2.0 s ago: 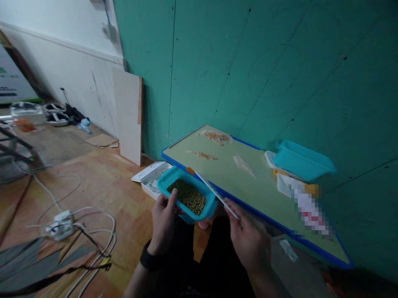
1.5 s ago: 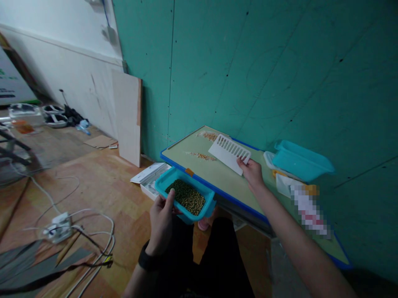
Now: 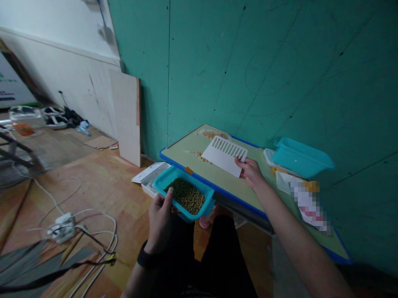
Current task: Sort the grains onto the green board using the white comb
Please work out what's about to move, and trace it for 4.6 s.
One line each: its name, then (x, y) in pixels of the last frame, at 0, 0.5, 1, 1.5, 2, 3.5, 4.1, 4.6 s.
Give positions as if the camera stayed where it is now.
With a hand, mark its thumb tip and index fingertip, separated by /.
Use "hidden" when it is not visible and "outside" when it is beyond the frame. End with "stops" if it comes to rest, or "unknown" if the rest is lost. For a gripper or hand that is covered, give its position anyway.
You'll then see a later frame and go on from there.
white slotted plastic comb: (224, 156) (221, 157) (220, 158) (218, 159) (223, 162) (223, 175) (212, 162) (216, 166)
right hand: (232, 158)/(235, 161) (231, 160)/(232, 162) (231, 161)/(231, 163) (230, 162)/(230, 164) (235, 166)/(234, 167) (232, 182)/(230, 183) (221, 168)/(220, 167) (227, 171)/(225, 172)

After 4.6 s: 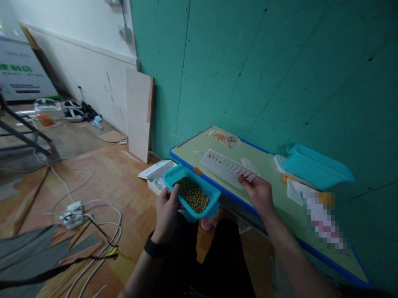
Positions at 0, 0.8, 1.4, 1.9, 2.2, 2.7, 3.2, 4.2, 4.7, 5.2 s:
white slotted plastic comb: (227, 169) (233, 160) (227, 159) (223, 159) (228, 157) (224, 162) (219, 168) (215, 146) (212, 149) (211, 152)
right hand: (238, 175)/(236, 176) (243, 164)/(241, 165) (237, 163)/(236, 163) (234, 164)/(233, 165) (238, 163)/(237, 164) (235, 166)/(233, 167) (231, 174)/(229, 173) (221, 149)/(225, 152) (218, 151)/(222, 154) (219, 154)/(221, 157)

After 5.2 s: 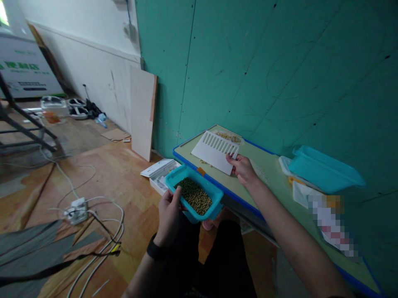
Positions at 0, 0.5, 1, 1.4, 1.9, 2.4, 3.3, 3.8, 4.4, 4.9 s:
teal plastic tub of beans: (194, 194) (195, 194) (195, 193) (195, 193) (194, 191) (187, 187) (179, 183) (193, 193) stops
white slotted plastic comb: (215, 152) (222, 155) (226, 159) (226, 160) (222, 163) (215, 152) (213, 156) (233, 150) (224, 153) (222, 151)
left hand: (183, 187)/(179, 197) (184, 187)/(180, 197) (184, 186)/(179, 197) (183, 185)/(178, 197) (182, 180)/(178, 190) (176, 177)/(172, 185) (168, 173)/(164, 181) (182, 185)/(178, 195) stops
right hand: (224, 155)/(226, 157) (232, 160)/(233, 162) (235, 163)/(235, 165) (236, 165)/(236, 167) (232, 168)/(232, 170) (222, 158)/(221, 158) (225, 160)/(225, 159) (239, 153)/(242, 156) (232, 155)/(235, 156) (231, 153)/(233, 155)

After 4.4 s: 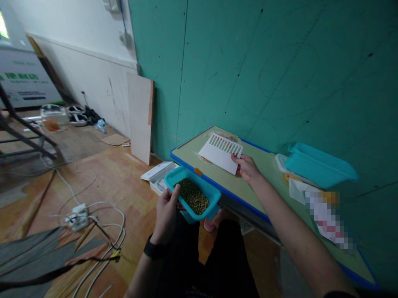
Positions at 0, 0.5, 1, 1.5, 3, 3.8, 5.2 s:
white slotted plastic comb: (220, 153) (218, 151) (214, 153) (213, 153) (208, 156) (223, 152) (215, 155)
right hand: (227, 155)/(231, 156) (226, 153)/(229, 155) (222, 155)/(225, 156) (221, 155)/(224, 156) (218, 157)/(220, 159) (232, 158)/(234, 158) (224, 157)/(227, 159)

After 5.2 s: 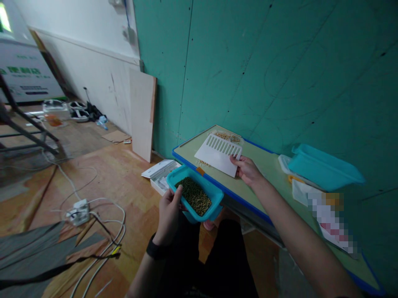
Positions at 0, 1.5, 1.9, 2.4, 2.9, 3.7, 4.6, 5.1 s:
white slotted plastic comb: (218, 155) (229, 165) (228, 166) (227, 165) (227, 167) (219, 159) (214, 159) (213, 159)
right hand: (227, 157)/(230, 158) (239, 167)/(241, 169) (238, 169)/(240, 170) (238, 169)/(239, 170) (239, 172)/(240, 172) (228, 161)/(231, 163) (224, 162)/(226, 162) (222, 161)/(225, 163)

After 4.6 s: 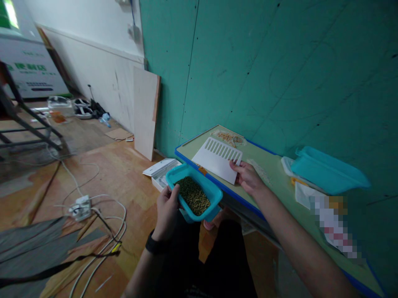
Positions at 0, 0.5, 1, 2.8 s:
white slotted plastic comb: (217, 159) (216, 159) (216, 160) (222, 149)
right hand: (227, 162)/(229, 163) (226, 161)/(228, 163) (226, 162)/(229, 164) (223, 156)/(220, 157)

